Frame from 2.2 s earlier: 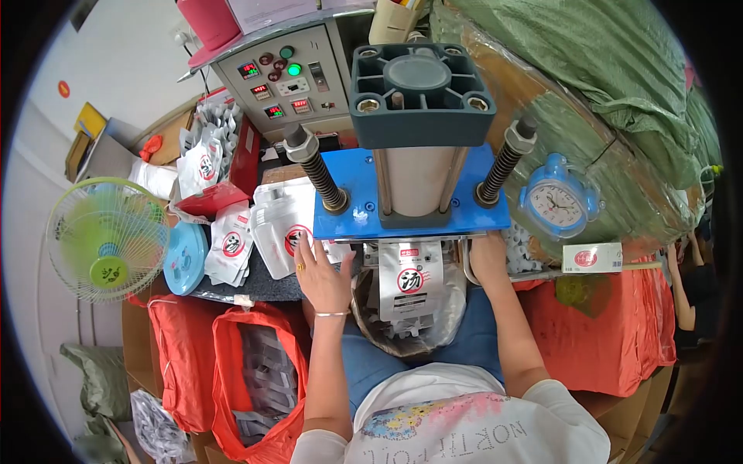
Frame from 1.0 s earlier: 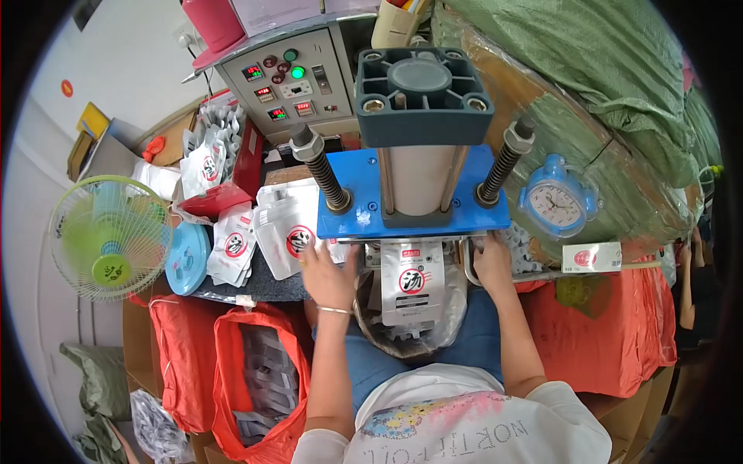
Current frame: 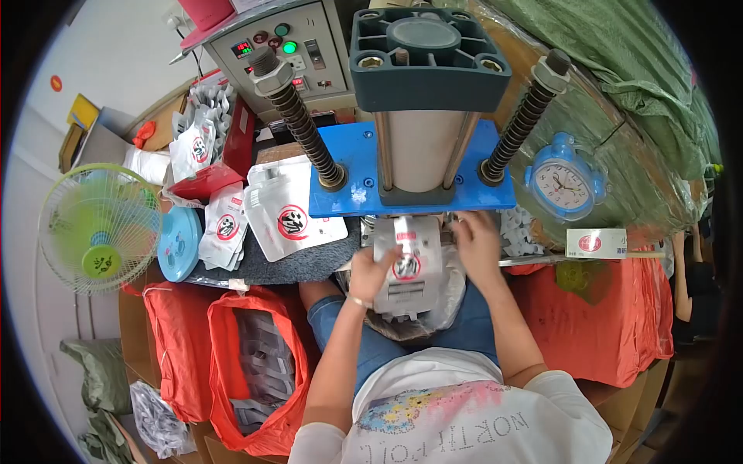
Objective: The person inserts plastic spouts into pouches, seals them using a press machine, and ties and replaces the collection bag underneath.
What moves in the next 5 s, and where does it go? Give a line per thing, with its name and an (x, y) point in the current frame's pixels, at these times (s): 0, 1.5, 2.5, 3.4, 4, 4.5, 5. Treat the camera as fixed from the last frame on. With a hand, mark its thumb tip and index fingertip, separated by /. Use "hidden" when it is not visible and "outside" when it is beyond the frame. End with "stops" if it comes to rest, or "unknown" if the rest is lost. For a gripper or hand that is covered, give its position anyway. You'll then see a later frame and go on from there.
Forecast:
silver pouch with red logo: (295, 223) (414, 282) (405, 243) hidden hidden hidden hidden
silver pouch with red logo: hidden (298, 223) (407, 273) (411, 261) hidden hidden hidden
silver pouch with red logo: hidden hidden (299, 223) (351, 267) (405, 262) stops
silver pouch with red logo: hidden hidden hidden (298, 221) (298, 221) (335, 268) (409, 275)
white plastic spout: hidden hidden hidden hidden hidden (473, 227) (412, 244)
left hand: (398, 251)/(396, 254) (410, 273)/(407, 275) (399, 285)/(388, 284) (351, 282)/(343, 281) (397, 251)/(393, 255) (347, 277)/(342, 274) (406, 279)/(397, 282)
right hand: (458, 225)/(459, 209) (434, 238)/(431, 222) (430, 248)/(424, 233) (460, 240)/(455, 226) (476, 228)/(478, 214) (476, 233)/(477, 221) (419, 250)/(408, 239)

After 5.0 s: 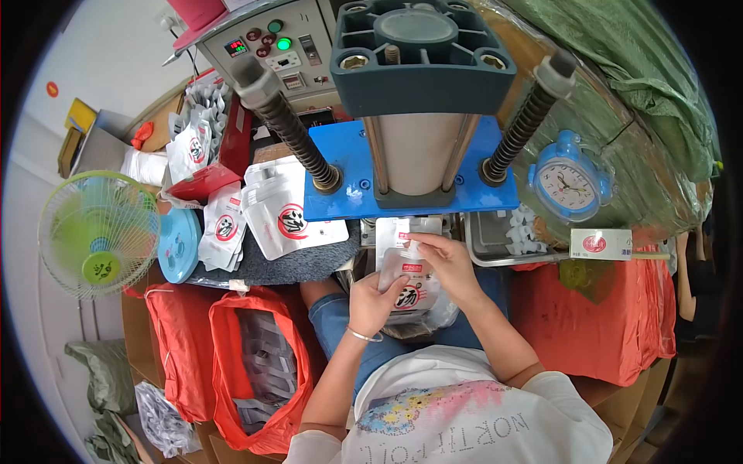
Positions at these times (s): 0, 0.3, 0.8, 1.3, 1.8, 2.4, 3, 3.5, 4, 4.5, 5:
silver pouch with red logo: (407, 280) (418, 271) (410, 251) (410, 251) hidden hidden hidden hidden hidden hidden hidden
silver pouch with red logo: (295, 222) (295, 222) (295, 222) (402, 275) (405, 260) (409, 260) hidden hidden hidden hidden hidden
silver pouch with red logo: hidden hidden hidden (296, 222) (296, 222) (325, 262) (417, 272) (410, 262) (410, 260) hidden hidden
silver pouch with red logo: hidden hidden hidden hidden hidden (292, 221) (292, 221) (292, 221) (328, 263) (406, 275) (410, 257)
white plastic spout: hidden hidden hidden hidden hidden (497, 222) (433, 239) hidden hidden hidden hidden
white plastic spout: hidden hidden hidden hidden hidden hidden hidden hidden (479, 223) (416, 239) hidden
left hand: (406, 280)/(397, 282) (415, 276)/(403, 283) (386, 243)/(365, 241) (392, 290)/(378, 290) (397, 248)/(393, 253) (329, 282)/(329, 271) (408, 287)/(400, 287) (404, 252)/(402, 253) (341, 278)/(336, 270) (403, 283)/(398, 282) (344, 239)/(312, 217)
right hand: (419, 250)/(408, 239) (426, 242)/(417, 230) (486, 219)/(482, 208) (435, 247)/(429, 228) (482, 210)/(484, 196) (501, 211)/(497, 208) (439, 237)/(437, 227) (486, 211)/(487, 201) (476, 227)/(481, 219) (423, 241)/(413, 231) (482, 219)/(485, 206)

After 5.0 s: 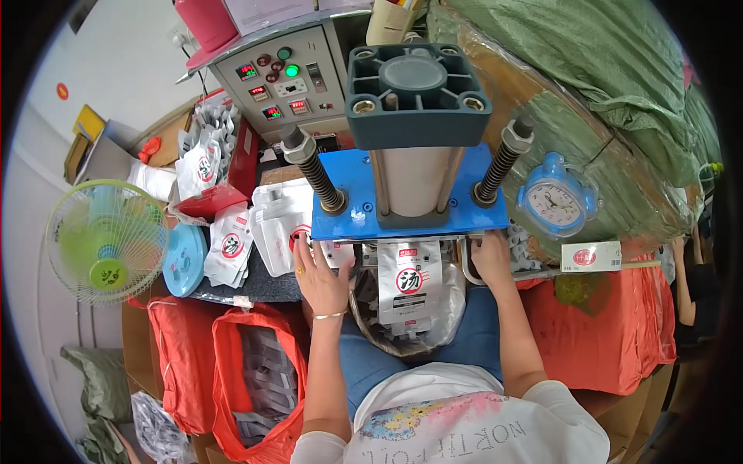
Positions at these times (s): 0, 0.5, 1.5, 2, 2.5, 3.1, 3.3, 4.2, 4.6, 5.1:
silver pouch with red logo: (304, 240) (405, 292) (409, 281) (409, 281) hidden hidden hidden hidden hidden hidden
silver pouch with red logo: hidden (318, 251) (336, 280) (405, 298) (405, 272) (405, 272) hidden hidden hidden hidden
silver pouch with red logo: hidden hidden (298, 239) (298, 239) (298, 241) (407, 297) (409, 296) (408, 262) hidden hidden
silver pouch with red logo: hidden hidden hidden hidden hidden (300, 240) (300, 240) (403, 296) (414, 286) (409, 281)
white plastic spout: hidden hidden (473, 243) (410, 263) hidden hidden hidden hidden hidden hidden
left hand: (347, 259)/(317, 238) (395, 306)/(386, 303) (345, 292)/(341, 287) (402, 302)/(395, 306) (357, 253)/(323, 239) (403, 305)/(390, 309) (404, 298)/(399, 301) (390, 306)/(378, 307) (405, 296)/(399, 299) (398, 267)/(395, 269)
right hand: (477, 240)/(480, 227) (441, 267)/(438, 253) (476, 239)/(481, 228) (408, 266)/(405, 255) (475, 238)/(472, 228) (427, 265)/(411, 256) (435, 259)/(425, 251) (437, 265)/(434, 251) (434, 259)/(433, 249) (487, 236)/(486, 225)

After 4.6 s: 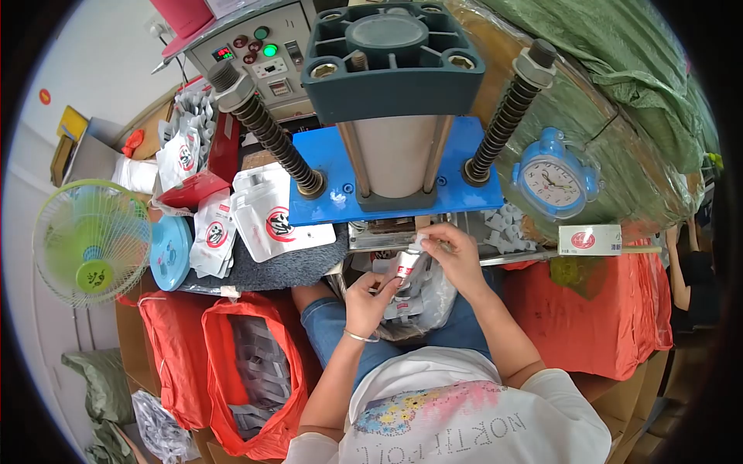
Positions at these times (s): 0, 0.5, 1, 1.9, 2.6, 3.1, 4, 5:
silver pouch with red logo: (282, 224) (282, 224) (321, 276) (398, 263) (398, 263) hidden hidden hidden
silver pouch with red logo: hidden hidden (287, 226) (287, 226) (391, 278) (396, 265) (396, 265) hidden
silver pouch with red logo: hidden hidden hidden hidden (295, 230) (295, 230) (396, 275) (365, 277)
left hand: (394, 280)/(388, 283) (387, 250)/(383, 251) (330, 287)/(324, 285) (335, 235)/(305, 225) (385, 288)/(376, 287) (369, 248)/(349, 251) (394, 283)/(386, 289) (360, 280)/(356, 272)
right hand: (423, 241)/(422, 231) (479, 216)/(478, 204) (483, 218)/(485, 210) (469, 228)/(469, 217) (402, 245)/(400, 237) (479, 234)/(481, 228) (405, 247)/(407, 239) (414, 264)/(410, 262)

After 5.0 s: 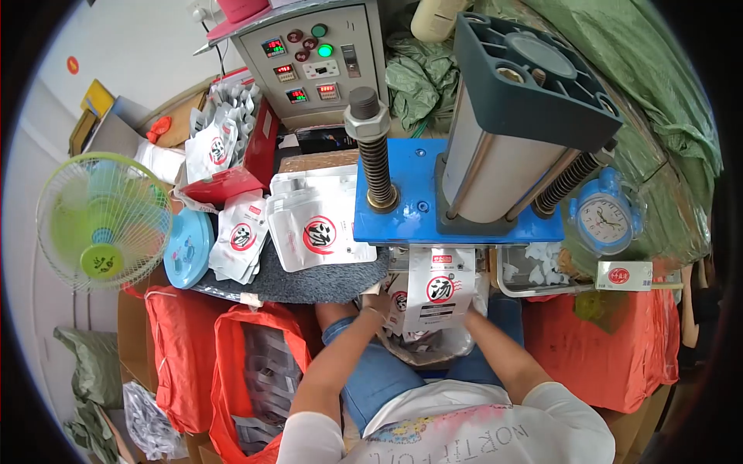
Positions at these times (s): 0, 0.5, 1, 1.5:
silver pouch with red logo: (322, 235) (322, 235) (344, 249) (437, 302)
clear plastic collection bag: (430, 338) (436, 327) (455, 331) (455, 331)
left hand: (386, 301)/(383, 292) (393, 310)/(389, 290) (387, 286)/(356, 261) (429, 316)/(421, 315)
right hand: (441, 289)/(436, 287) (466, 269)/(458, 268) (514, 247)/(514, 232) (485, 272)/(481, 254)

